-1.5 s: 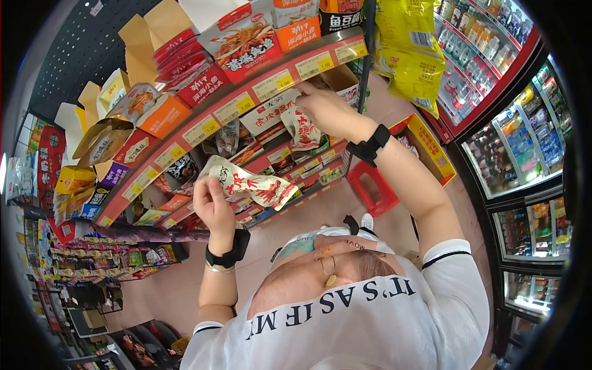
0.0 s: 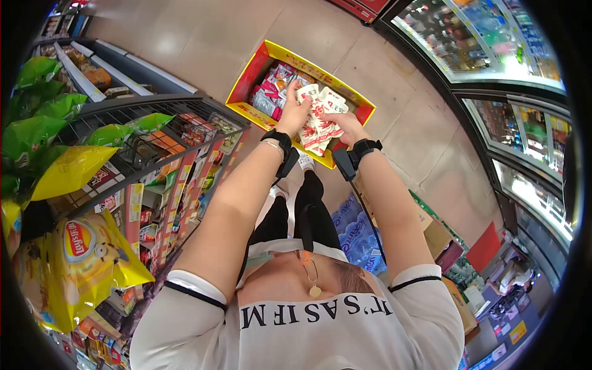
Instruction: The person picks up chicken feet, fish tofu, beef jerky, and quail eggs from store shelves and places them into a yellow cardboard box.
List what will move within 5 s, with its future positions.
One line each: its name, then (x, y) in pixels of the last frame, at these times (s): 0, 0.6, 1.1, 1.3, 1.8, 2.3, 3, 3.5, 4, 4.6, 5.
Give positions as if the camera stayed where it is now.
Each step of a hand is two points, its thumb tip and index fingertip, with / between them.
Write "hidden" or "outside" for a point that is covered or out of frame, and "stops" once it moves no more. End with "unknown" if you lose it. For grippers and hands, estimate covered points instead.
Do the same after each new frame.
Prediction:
white chicken feet display box: hidden hidden (98, 255) (98, 255) (100, 258) (102, 269) (110, 273) (108, 278) (105, 278) (107, 276) (104, 268)
white and red chicken feet packets: hidden hidden hidden hidden hidden hidden (113, 302) (112, 296) (108, 279) (103, 306) (100, 327)
left hand: (311, 98)/(301, 83) (285, 141)/(286, 129) (202, 228)/(196, 217) (175, 262)/(167, 255) (142, 307)/(134, 303) (121, 315)/(114, 313) (118, 304)/(105, 304) (119, 306)/(99, 308) (123, 307)/(108, 309) (115, 302)/(109, 305) (114, 295)/(110, 295)
right hand: (321, 117)/(320, 110) (324, 122)/(327, 120) (283, 135)/(279, 132) (214, 200)/(209, 198) (101, 279)/(83, 277) (114, 288)/(102, 287) (137, 297)/(126, 299) (105, 293)/(101, 293) (102, 277)/(101, 273) (99, 301)/(93, 306) (109, 332)/(97, 335)

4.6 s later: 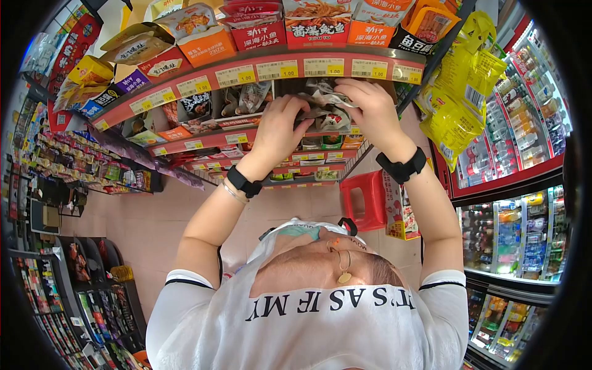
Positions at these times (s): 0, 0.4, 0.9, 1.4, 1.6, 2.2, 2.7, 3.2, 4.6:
white chicken feet display box: (316, 107) (311, 102) (319, 99) (317, 98) (320, 99) (308, 95) stops
white and red chicken feet packets: (331, 105) (374, 108) (373, 165) (341, 156) (338, 154) (338, 124) (354, 147) (419, 209) (409, 214)
white and red chicken feet packet: hidden hidden hidden (330, 104) (331, 100) (264, 101) (305, 146) (407, 201) (409, 205)
left hand: (309, 119)/(303, 110) (301, 116)/(309, 112) (327, 119)/(322, 108) (318, 113)/(314, 111) (317, 104)/(313, 102) (219, 99)/(217, 94) (279, 126)/(276, 127) (411, 182)/(406, 183) (412, 203)/(408, 202)
right hand: (349, 104)/(342, 92) (401, 128)/(406, 112) (394, 167)/(395, 154) (354, 149)/(357, 141) (353, 147)/(355, 138) (347, 112)/(349, 104) (368, 147)/(371, 135) (428, 208)/(427, 205) (418, 210)/(417, 210)

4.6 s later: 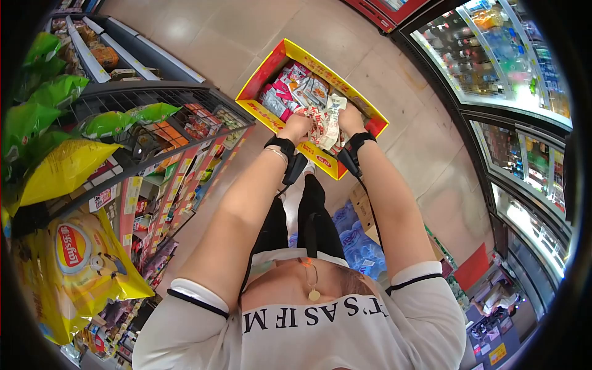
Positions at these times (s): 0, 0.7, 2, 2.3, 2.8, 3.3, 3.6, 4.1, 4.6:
white chicken feet display box: (89, 247) (89, 247) (94, 256) (98, 260) (99, 257) (100, 259) stops
white and red chicken feet packets: hidden hidden (90, 304) (90, 304) (94, 292) (98, 281) (98, 277) (93, 247) (94, 269)
left hand: (315, 120)/(312, 118) (227, 204)/(228, 195) (108, 290)/(103, 289) (118, 291)/(113, 292) (123, 292)/(118, 293) stops
right hand: (339, 110)/(340, 107) (303, 167)/(303, 158) (110, 291)/(101, 289) (109, 299)/(106, 296) (104, 257)/(100, 251) (93, 267)/(93, 261) (94, 265)/(92, 258) (92, 236)/(88, 229) (73, 256)/(69, 249)

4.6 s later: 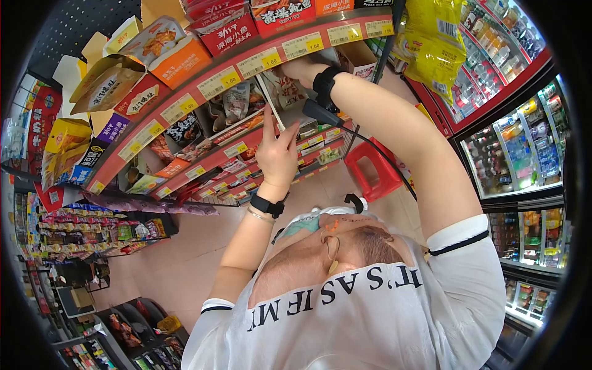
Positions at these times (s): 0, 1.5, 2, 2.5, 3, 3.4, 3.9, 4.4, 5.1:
white chicken feet display box: (296, 95) (297, 81) stops
white and red chicken feet packets: (285, 88) (413, 128) (432, 143) (440, 151) (438, 155) (423, 159) (421, 158) hidden hidden
left hand: (294, 132)/(296, 125) (273, 78)/(266, 77) (295, 89)/(286, 77) (431, 157)/(428, 155) (435, 156)/(424, 153) (398, 162)/(392, 156) (381, 165)/(377, 162) (314, 157)/(311, 149) (213, 153)/(207, 137)
right hand: (274, 60)/(268, 55) (414, 113)/(402, 115) (432, 136)/(424, 136) (439, 149)/(434, 146) (430, 159)/(430, 156) (421, 162)/(423, 164) (424, 160)/(426, 159) (382, 145)/(382, 133) (231, 115)/(231, 98)

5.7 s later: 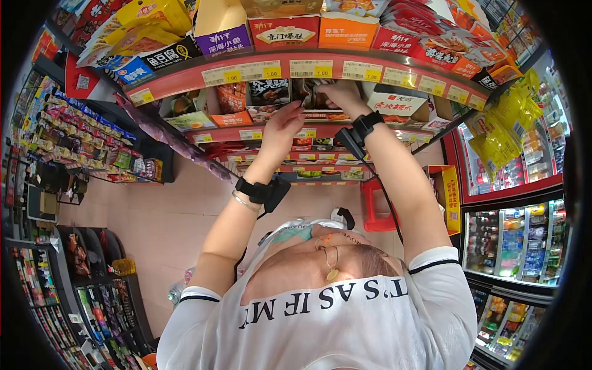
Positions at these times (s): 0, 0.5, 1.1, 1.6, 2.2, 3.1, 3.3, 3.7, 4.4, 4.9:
bunch of clear and white snack packets: (321, 93) (299, 107) (267, 111) (275, 109) (265, 113) (248, 137) (252, 135) (251, 138) (259, 131) (279, 131)
left hand: (301, 118)/(300, 104) (303, 107)/(311, 103) (272, 115)/(281, 107) (280, 113)/(289, 107) (276, 119)/(287, 114) (258, 145)/(268, 139) (261, 144)/(269, 135) (262, 148)/(268, 136) (260, 136)/(269, 124) (271, 142)/(289, 126)
right hand: (316, 92)/(325, 89) (323, 94)/(324, 92) (301, 85)/(301, 76) (316, 67)/(319, 56) (299, 121)/(292, 108) (292, 75)/(291, 73) (287, 72)/(287, 68) (284, 63)/(284, 58) (333, 63)/(329, 59) (297, 109)/(294, 114)

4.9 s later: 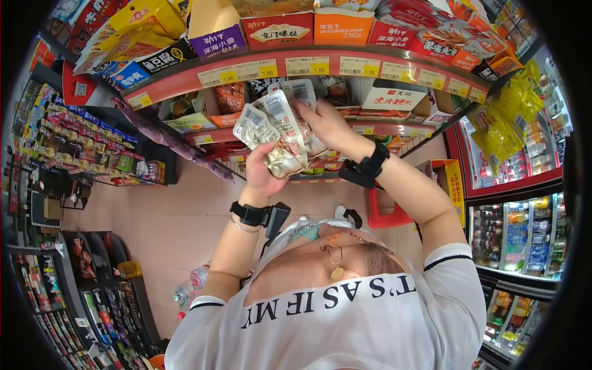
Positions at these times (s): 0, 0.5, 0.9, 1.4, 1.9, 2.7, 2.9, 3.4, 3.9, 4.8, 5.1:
bunch of clear and white snack packets: (278, 129) (265, 137) (249, 145) (240, 150) (238, 150) (343, 150) (387, 164) (451, 197) (458, 203) (444, 208) (443, 205)
left hand: (270, 141)/(288, 124) (261, 153)/(272, 134) (242, 158)/(259, 136) (233, 162)/(250, 138) (233, 162)/(248, 139) (321, 169)/(336, 164) (368, 180)/(379, 177) (449, 201)/(449, 203) (458, 201)/(456, 205) (442, 207)/(434, 200) (440, 205)/(436, 200)
right hand: (295, 107)/(293, 112) (272, 104)/(263, 109) (306, 81)/(309, 75) (330, 92)/(336, 88) (326, 68)/(326, 53) (380, 168)/(374, 145) (412, 181)/(407, 166) (453, 214)/(452, 201) (457, 215)/(456, 214) (440, 214)/(444, 221) (438, 216)/(438, 224)

